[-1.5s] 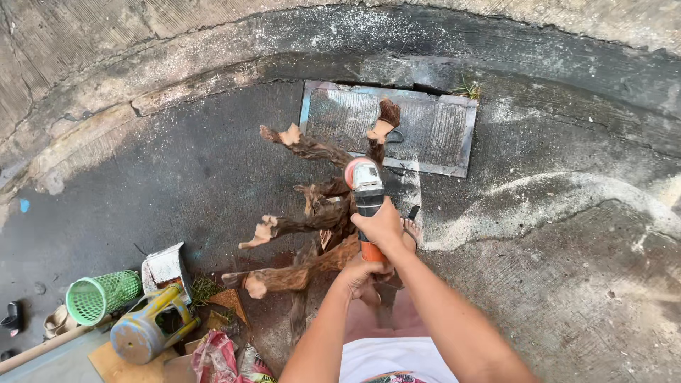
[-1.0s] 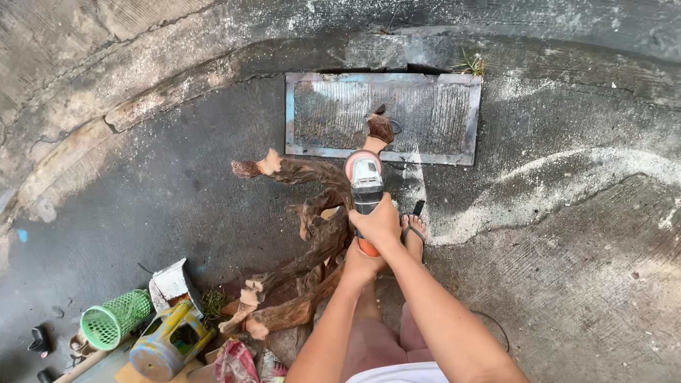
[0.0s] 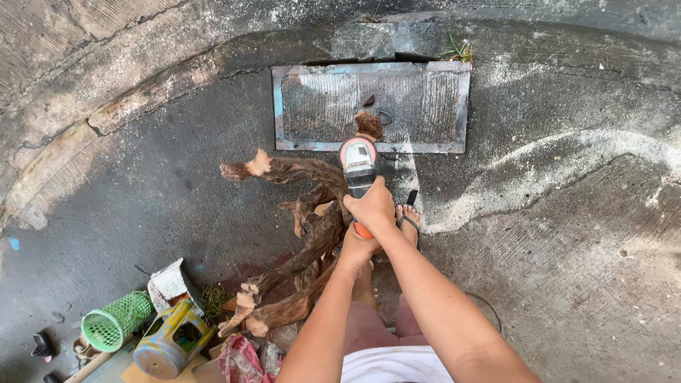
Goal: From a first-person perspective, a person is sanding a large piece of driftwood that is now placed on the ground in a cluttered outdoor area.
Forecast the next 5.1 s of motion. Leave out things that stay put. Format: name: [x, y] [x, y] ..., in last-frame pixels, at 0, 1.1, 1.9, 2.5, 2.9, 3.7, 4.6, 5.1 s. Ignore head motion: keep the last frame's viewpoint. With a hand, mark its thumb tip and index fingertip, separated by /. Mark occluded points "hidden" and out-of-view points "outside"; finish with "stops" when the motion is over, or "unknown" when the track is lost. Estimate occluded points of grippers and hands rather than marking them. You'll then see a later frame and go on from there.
left hand: [391, 239]/[371, 225] [391, 228]/[372, 218] [395, 229]/[373, 219] [397, 230]/[376, 220] [399, 230]/[380, 220] [397, 223]/[379, 217] [402, 228]/[385, 220] [404, 232]/[389, 222]

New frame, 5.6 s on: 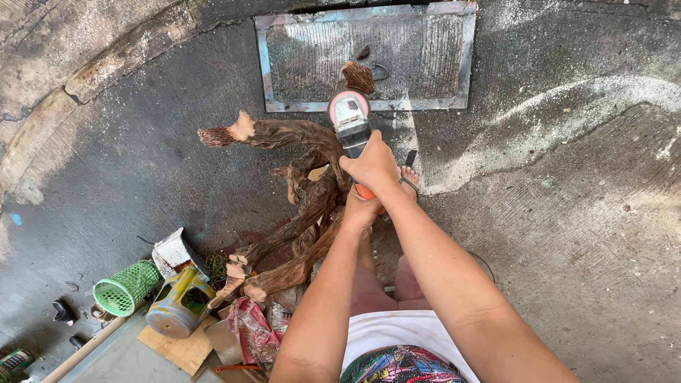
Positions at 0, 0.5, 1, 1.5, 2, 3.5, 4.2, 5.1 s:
orange and silver angle grinder: [355, 138] [355, 140] [370, 150] [382, 169] [357, 147] [354, 155] [371, 170] [362, 159]
left hand: [395, 192]/[379, 183] [394, 195]/[380, 183] [404, 206]/[387, 197] [414, 226]/[395, 215] [393, 201]/[377, 192] [399, 208]/[386, 194] [406, 230]/[399, 220] [400, 220]/[392, 207]
right hand: [344, 160]/[368, 142] [345, 162]/[368, 143] [358, 170]/[380, 153] [365, 188]/[387, 174] [345, 167]/[366, 151] [343, 176]/[365, 156] [360, 192]/[381, 174] [351, 180]/[371, 163]

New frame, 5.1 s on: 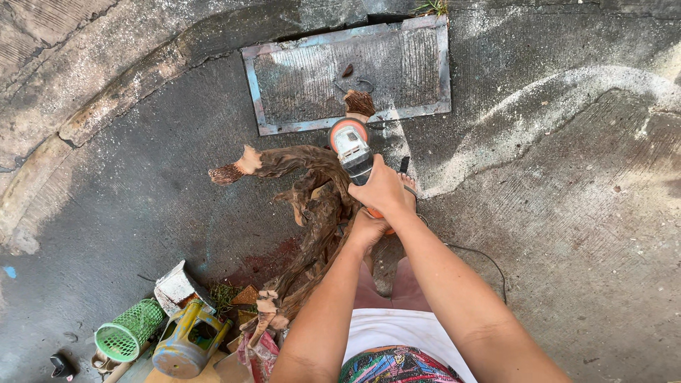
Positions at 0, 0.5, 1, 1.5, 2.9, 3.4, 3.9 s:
orange and silver angle grinder: [360, 166] [361, 164] [365, 164] [364, 163] [373, 166] [361, 168] [365, 162]
left hand: [403, 222]/[393, 210] [403, 218]/[395, 208] [408, 218]/[399, 210] [407, 216]/[399, 209] [414, 219]/[407, 216] [406, 220]/[399, 213] [410, 212]/[400, 204]

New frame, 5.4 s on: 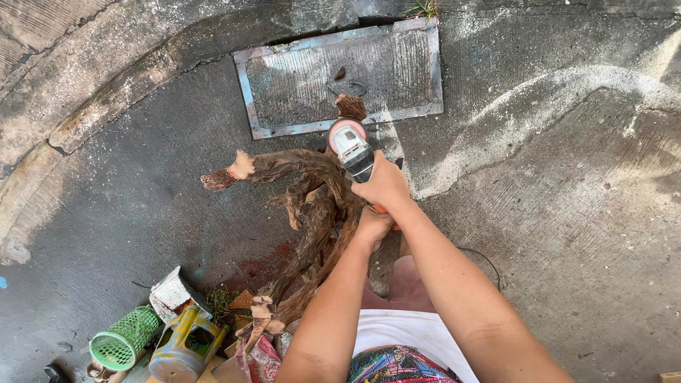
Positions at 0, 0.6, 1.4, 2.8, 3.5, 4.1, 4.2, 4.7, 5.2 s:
orange and silver angle grinder: [361, 165] [391, 183] [366, 170] [367, 161] [360, 161] [367, 166] stops
left hand: [416, 219]/[405, 211] [432, 244]/[418, 228] [414, 221]/[400, 204] [412, 213]/[404, 206] [405, 216]/[398, 210] [411, 219]/[402, 212] stops
right hand: [352, 185]/[372, 165] [378, 201]/[396, 182] [356, 193]/[372, 172] [358, 184]/[374, 164] [351, 184]/[368, 164] [359, 187]/[376, 168] stops

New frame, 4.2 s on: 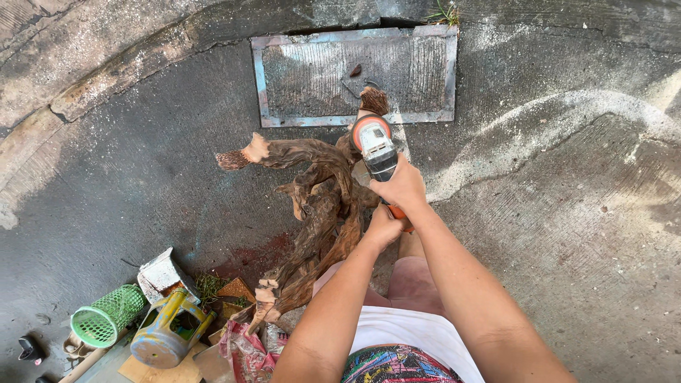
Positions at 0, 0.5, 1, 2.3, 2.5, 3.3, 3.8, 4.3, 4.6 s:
orange and silver angle grinder: [382, 163] [383, 164] [378, 164] [373, 161] [375, 161] [414, 197] [442, 191] [443, 187] [432, 184]
left hand: [416, 222]/[409, 216] [416, 221]/[411, 219] [414, 222]/[407, 219] [407, 214]/[403, 206] [409, 216]/[404, 209] [440, 253]/[427, 239] [361, 178]/[356, 144] [376, 164]/[375, 128] [356, 188]/[344, 173]
right hand: [374, 183]/[392, 167] [374, 184]/[392, 167] [370, 184]/[387, 168] [365, 178]/[384, 163] [367, 177]/[387, 162] [401, 213]/[421, 198] [427, 205]/[445, 193] [427, 202]/[446, 189] [415, 199]/[434, 185]

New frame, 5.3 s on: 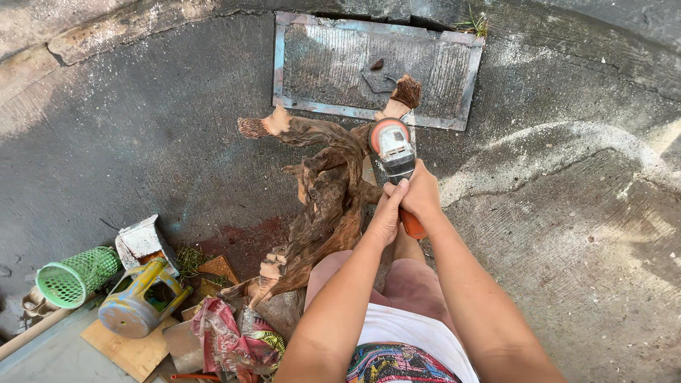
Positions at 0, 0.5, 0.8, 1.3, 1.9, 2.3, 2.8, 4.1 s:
orange and silver angle grinder: [400, 170] [401, 161] [400, 159] [402, 159] [399, 158] [396, 153] [400, 157] [393, 158]
left hand: [407, 180]/[409, 179] [408, 168]/[407, 178] [410, 161]/[406, 176] [407, 162]/[403, 177] [403, 163]/[400, 174] [400, 158]/[399, 169] [403, 160]/[403, 170] [399, 165]/[397, 173]
right hand: [389, 184]/[406, 170] [398, 172]/[406, 163] [399, 169]/[407, 161] [401, 167]/[409, 162] [400, 167]/[407, 160] [398, 162]/[405, 155] [400, 163]/[409, 157] [396, 168]/[403, 158]

